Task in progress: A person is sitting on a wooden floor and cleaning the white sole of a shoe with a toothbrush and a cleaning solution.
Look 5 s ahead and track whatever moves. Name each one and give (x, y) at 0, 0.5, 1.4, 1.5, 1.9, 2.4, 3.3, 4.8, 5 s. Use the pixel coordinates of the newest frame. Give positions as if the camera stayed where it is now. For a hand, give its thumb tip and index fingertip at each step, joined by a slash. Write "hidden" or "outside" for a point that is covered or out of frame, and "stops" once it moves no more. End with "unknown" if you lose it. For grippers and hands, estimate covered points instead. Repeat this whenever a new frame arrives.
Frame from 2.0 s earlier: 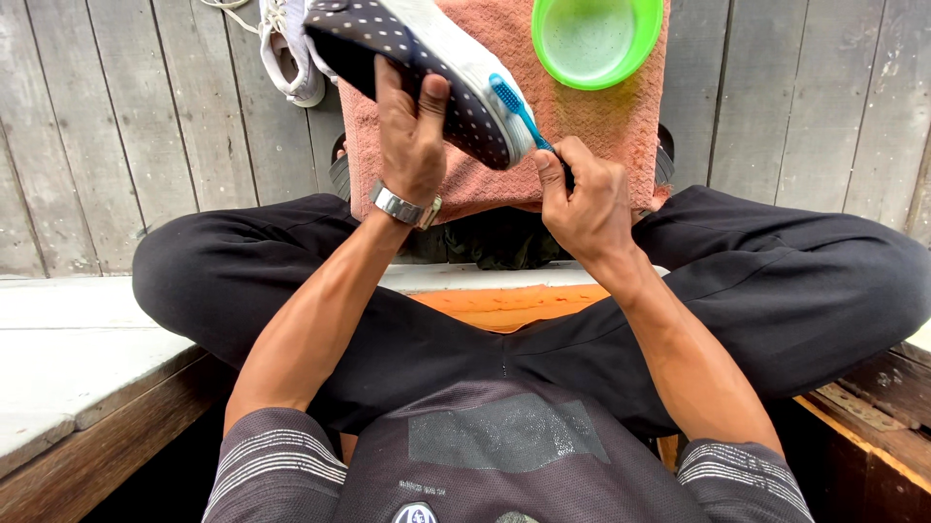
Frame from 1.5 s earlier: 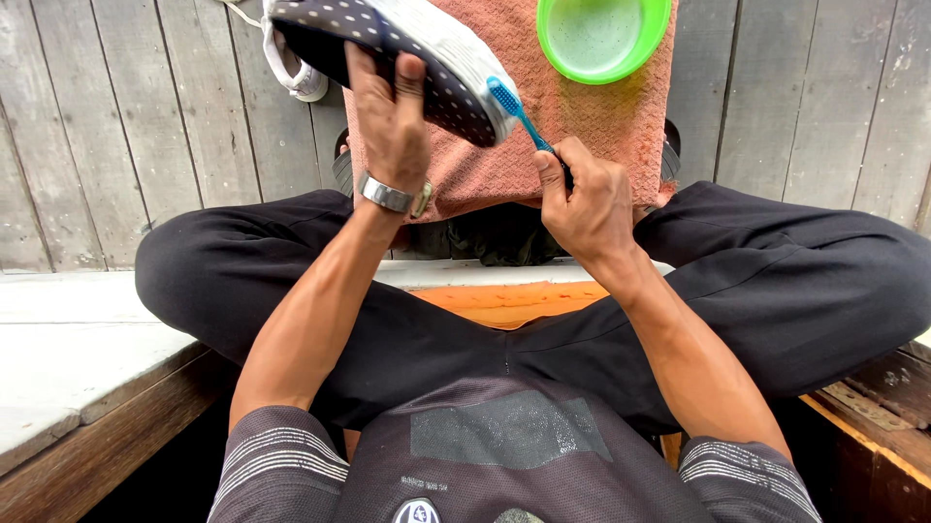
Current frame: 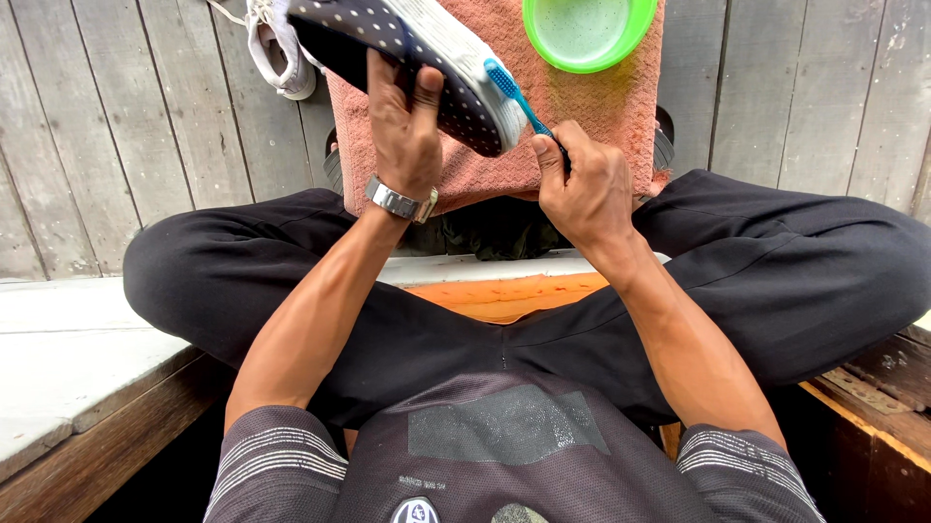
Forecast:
navy polka-dot shoe with white sole: (415, 61) (365, 42) (380, 43) (392, 51) (461, 78) (428, 57) (427, 61) (471, 95) (469, 106)
left hand: (433, 69)/(406, 29) (338, 28)/outside (362, 27)/outside (383, 38)/outside (474, 109)/(475, 69) (431, 62)/(407, 15) (431, 61)/(411, 12) (462, 98)/(464, 99) (454, 94)/(453, 106)

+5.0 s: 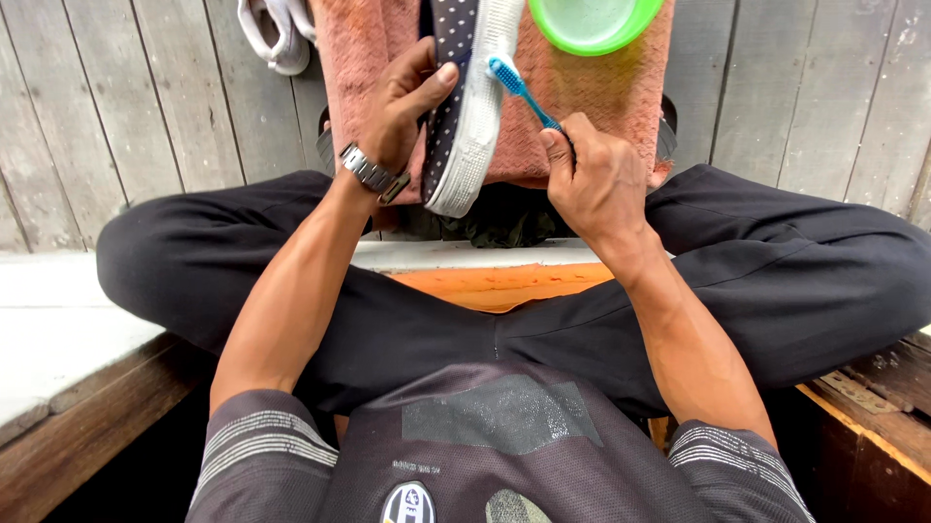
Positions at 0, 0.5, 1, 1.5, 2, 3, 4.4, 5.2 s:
navy polka-dot shoe with white sole: (468, 87) (459, 94) (448, 101) (454, 105) (460, 107) (470, 87) (477, 67) (458, 91)
blue toothbrush: (531, 103) (513, 120) (504, 113) (509, 128) (509, 134) (559, 76) (557, 84) (537, 103)
left hand: (453, 73)/(451, 86) (439, 64)/(446, 73) (430, 63)/(424, 75) (437, 60)/(439, 81) (446, 66)/(454, 75) (446, 73)/(452, 83) (459, 74)/(474, 39) (449, 57)/(456, 38)
right hand: (548, 132)/(568, 149) (532, 142)/(554, 152) (522, 122)/(548, 138) (527, 144)/(543, 154) (528, 147)/(551, 152) (582, 91)/(606, 116) (582, 99)/(607, 127) (556, 121)/(580, 133)

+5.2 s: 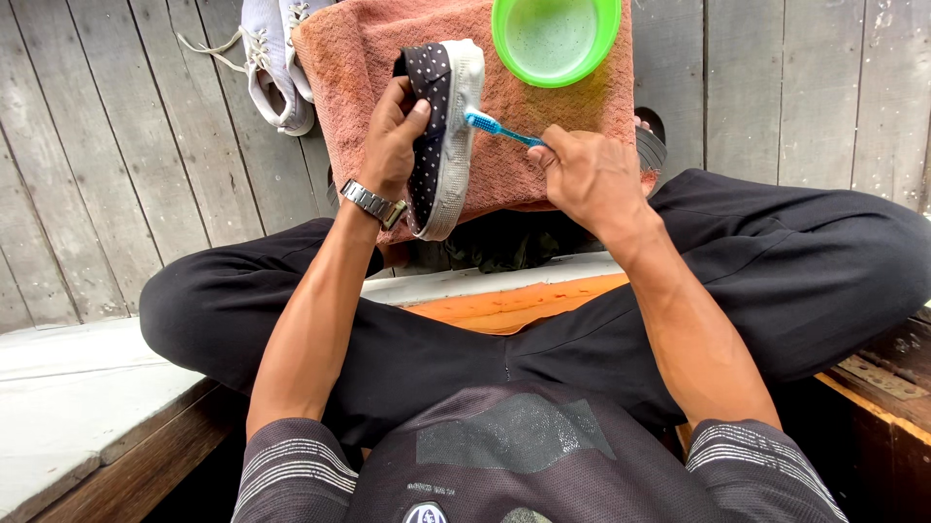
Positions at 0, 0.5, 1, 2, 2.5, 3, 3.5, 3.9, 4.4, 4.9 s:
blue toothbrush: (514, 135) (490, 136) (492, 141) (516, 140) (534, 124) (534, 120) (531, 123) (519, 126) (528, 109) (533, 110)
left hand: (429, 105)/(434, 89) (414, 71)/(414, 65) (406, 69)/(408, 62) (414, 98)/(417, 135) (423, 102)/(404, 143) (424, 105)/(405, 147) (429, 114)/(421, 151) (425, 106)/(432, 141) (427, 102)/(424, 140) (431, 112)/(431, 145)
right hand: (533, 149)/(557, 156) (522, 153)/(527, 156) (513, 155)/(534, 159) (540, 150)/(577, 172) (555, 143)/(587, 169) (555, 136)/(589, 160) (555, 141)/(595, 168) (542, 142)/(578, 165) (550, 123)/(585, 153) (559, 127)/(589, 153)

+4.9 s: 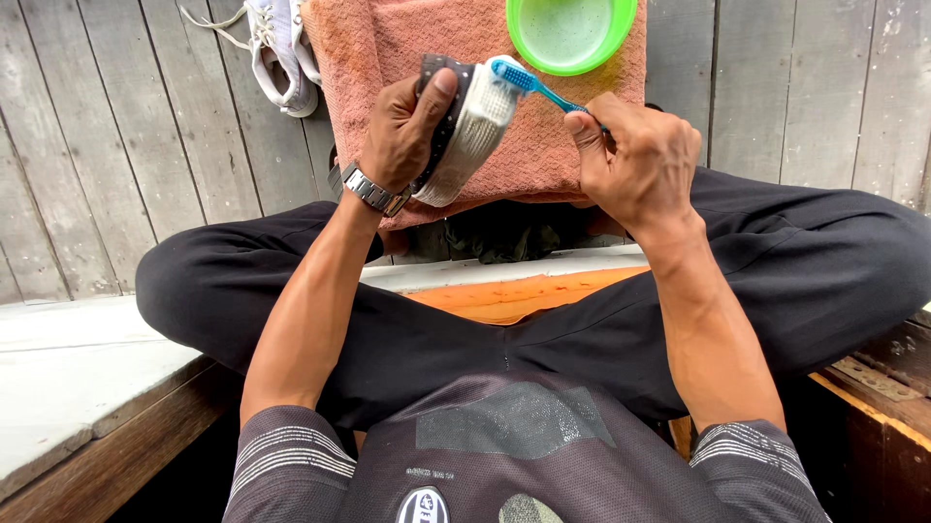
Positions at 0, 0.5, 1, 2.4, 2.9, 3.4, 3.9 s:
blue toothbrush: (547, 93) (528, 125) (537, 103) (548, 122) (554, 109) (553, 117) (535, 141)
left hand: (445, 89)/(442, 125) (443, 78)/(420, 120) (443, 80)/(422, 120) (452, 89)/(415, 127) (452, 89)/(423, 129) (450, 88)/(421, 129) (447, 81)/(417, 123)
right hand: (573, 111)/(602, 140) (554, 140)/(588, 165) (560, 123)/(587, 153) (566, 136)/(594, 164) (572, 126)/(598, 154) (570, 134)/(597, 162) (556, 154)/(592, 178)

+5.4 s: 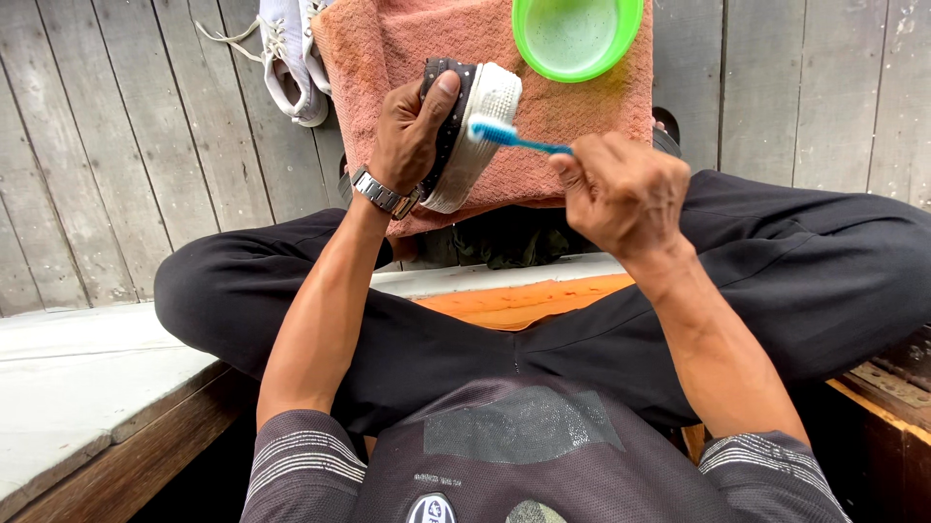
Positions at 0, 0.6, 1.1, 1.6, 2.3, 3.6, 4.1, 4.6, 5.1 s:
navy polka-dot shoe with white sole: (468, 131) (457, 126) (454, 123) (447, 116) (453, 112) (454, 134) (453, 133) (456, 115) (458, 122)
blue toothbrush: (529, 144) (498, 174) (499, 165) (489, 198) (498, 180) (504, 162) (499, 182) (541, 110) (585, 49)
left hand: (450, 86)/(434, 127) (434, 78)/(432, 118) (428, 74)/(424, 114) (421, 78)/(419, 105) (438, 97)/(447, 100) (431, 95)/(445, 86) (432, 93)/(447, 94) (431, 83)/(437, 114) (448, 115)/(433, 142)
right hand: (554, 155)/(583, 170) (519, 175)/(553, 192) (520, 171)/(554, 184) (504, 197)/(535, 199) (516, 184)/(536, 184) (519, 169)/(547, 176) (514, 188)/(533, 190) (559, 134)/(566, 151) (586, 89)/(571, 108)

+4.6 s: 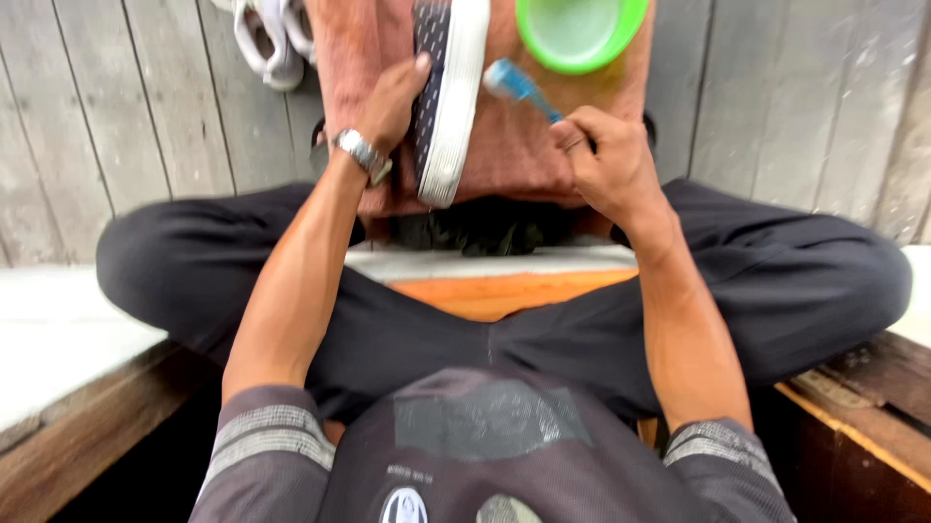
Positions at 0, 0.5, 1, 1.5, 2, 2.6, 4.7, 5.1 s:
navy polka-dot shoe with white sole: (448, 94) (450, 101) (447, 102) (383, 122) (388, 111) (394, 84) (389, 144) (392, 150)
blue toothbrush: (538, 99) (597, 41) (603, 66) (577, 81) stops
dark green cloth: (495, 228) (495, 228) (495, 228) (495, 228) (463, 232) (460, 239) (470, 143) (455, 153)
left hand: (425, 57)/(428, 90) (441, 93)/(422, 120) (441, 73)/(426, 111) (326, 35)/(337, 75) (331, 30)/(342, 80) (338, 2)/(340, 62) (398, 85)/(367, 135) (384, 66)/(357, 120)
right hand: (556, 125)/(560, 144) (584, 82)/(567, 100) (594, 71)/(574, 89) (613, 104)/(630, 142) (481, 249)/(485, 220) (484, 243)/(483, 235) (443, 56)/(456, 22) (420, 124)/(413, 104)

